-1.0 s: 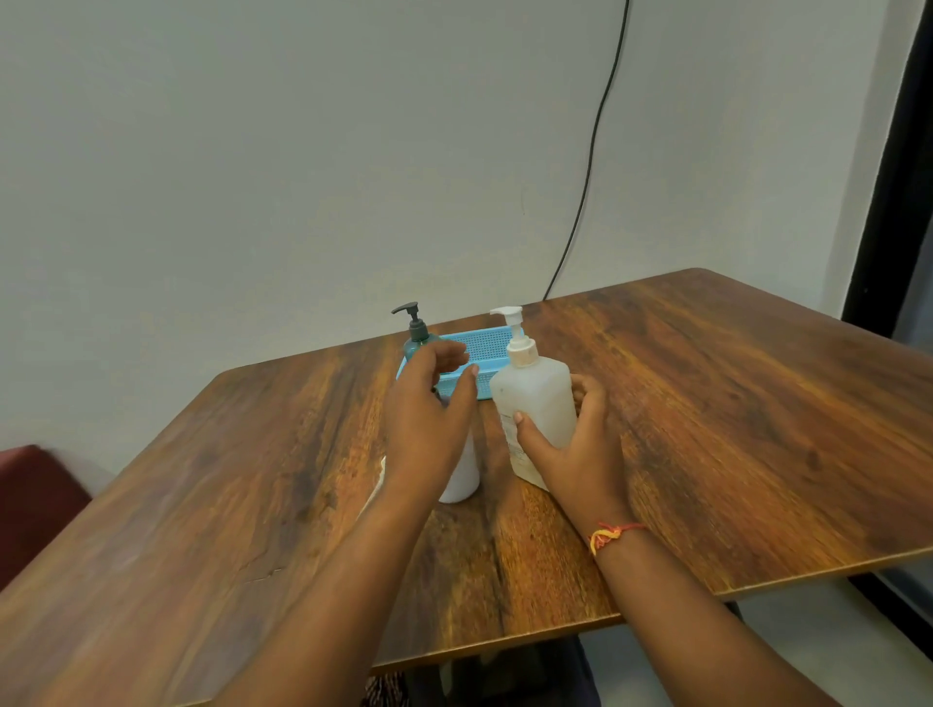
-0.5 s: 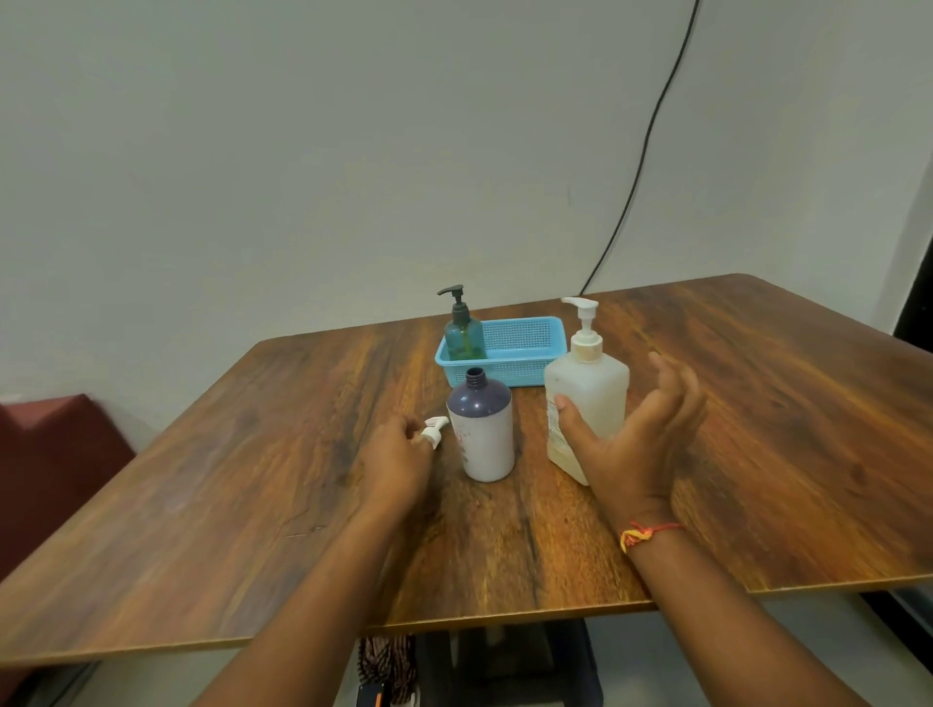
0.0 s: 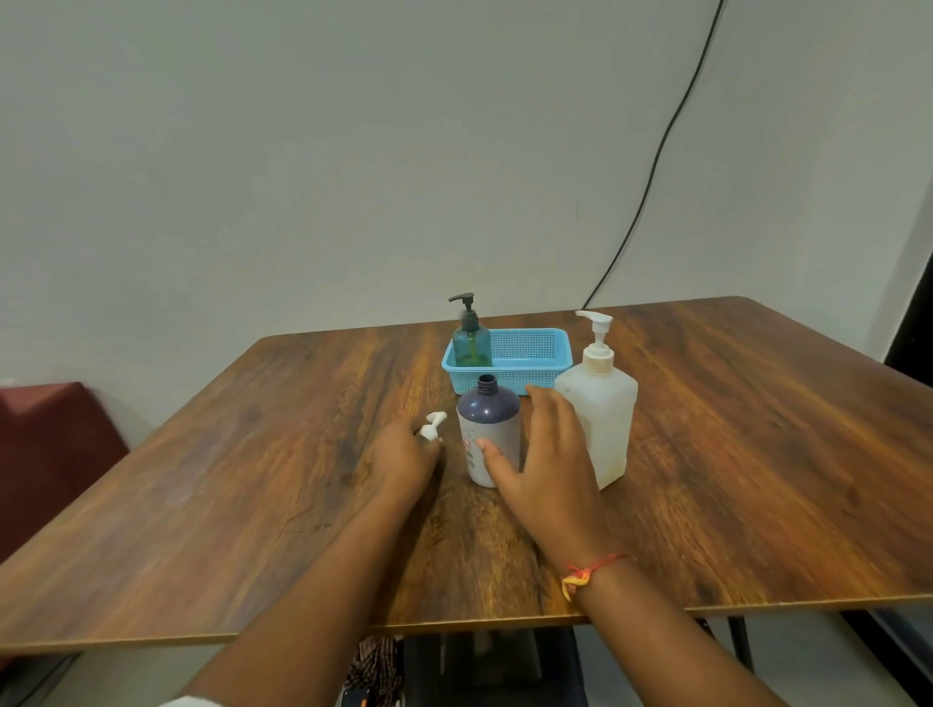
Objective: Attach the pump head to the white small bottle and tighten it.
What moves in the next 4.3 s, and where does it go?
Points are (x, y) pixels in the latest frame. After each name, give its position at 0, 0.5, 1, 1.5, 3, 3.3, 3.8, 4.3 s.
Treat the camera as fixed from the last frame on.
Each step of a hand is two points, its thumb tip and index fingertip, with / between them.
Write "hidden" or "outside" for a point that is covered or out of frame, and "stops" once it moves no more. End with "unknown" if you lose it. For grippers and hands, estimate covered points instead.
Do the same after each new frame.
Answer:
small white bottle with purple top: (488, 431) (487, 431) (485, 430) (491, 432) (489, 435) (490, 435) (491, 436) (503, 357)
small white pump head with tube: (430, 430) (389, 278) (433, 298) (487, 366) (486, 373) (483, 373) (484, 372) (504, 307)
left hand: (431, 433)/(426, 426) (400, 279)/(406, 282) (447, 304)/(439, 297) (497, 382)/(481, 366) (491, 381)/(472, 348) (502, 389)/(463, 350) (496, 388)/(475, 362) (423, 374)/(420, 372)
right hand: (482, 440)/(522, 388) (470, 450)/(515, 381) (472, 449)/(513, 381) (474, 448)/(515, 378) (472, 449)/(515, 380) (472, 447)/(514, 376) (467, 451)/(510, 381) (474, 371)/(529, 333)

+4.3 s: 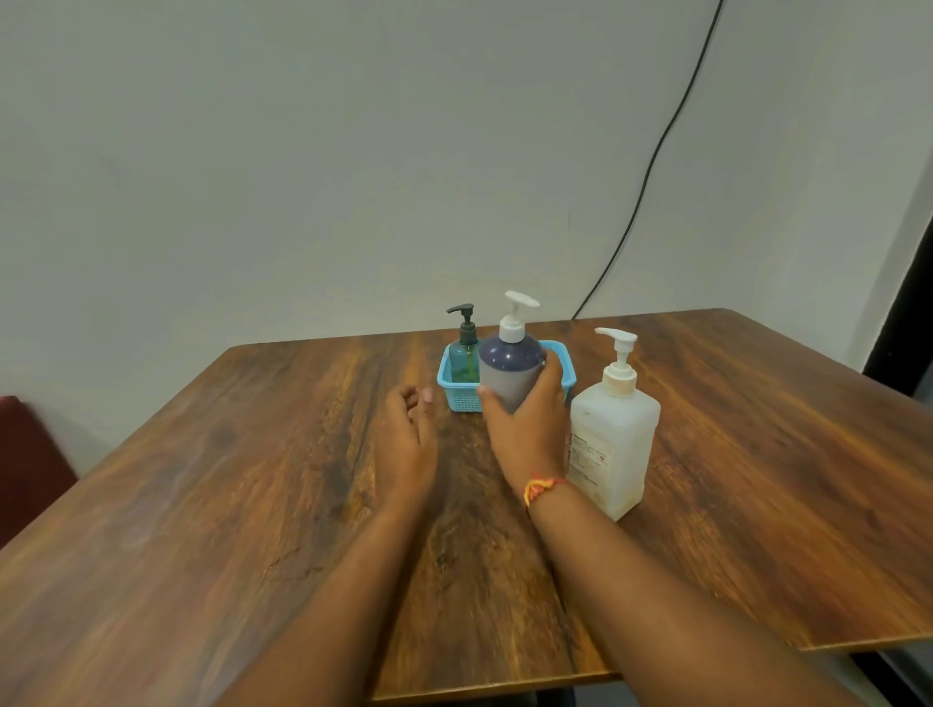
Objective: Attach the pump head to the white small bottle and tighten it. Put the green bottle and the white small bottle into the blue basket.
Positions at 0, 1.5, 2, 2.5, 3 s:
large translucent white pump bottle: (612, 440) (612, 440) (612, 440) (613, 429) (690, 304)
small white bottle with purple top: (510, 373) (506, 346) (512, 356) stops
left hand: (427, 393)/(420, 390) (454, 424)/(430, 405) (503, 426)/(485, 402) (607, 453)/(586, 395) (665, 329)/(641, 307)
right hand: (481, 389)/(538, 348) (467, 365)/(514, 344) (517, 441)/(561, 423) (597, 444)/(637, 392) (677, 313)/(704, 292)

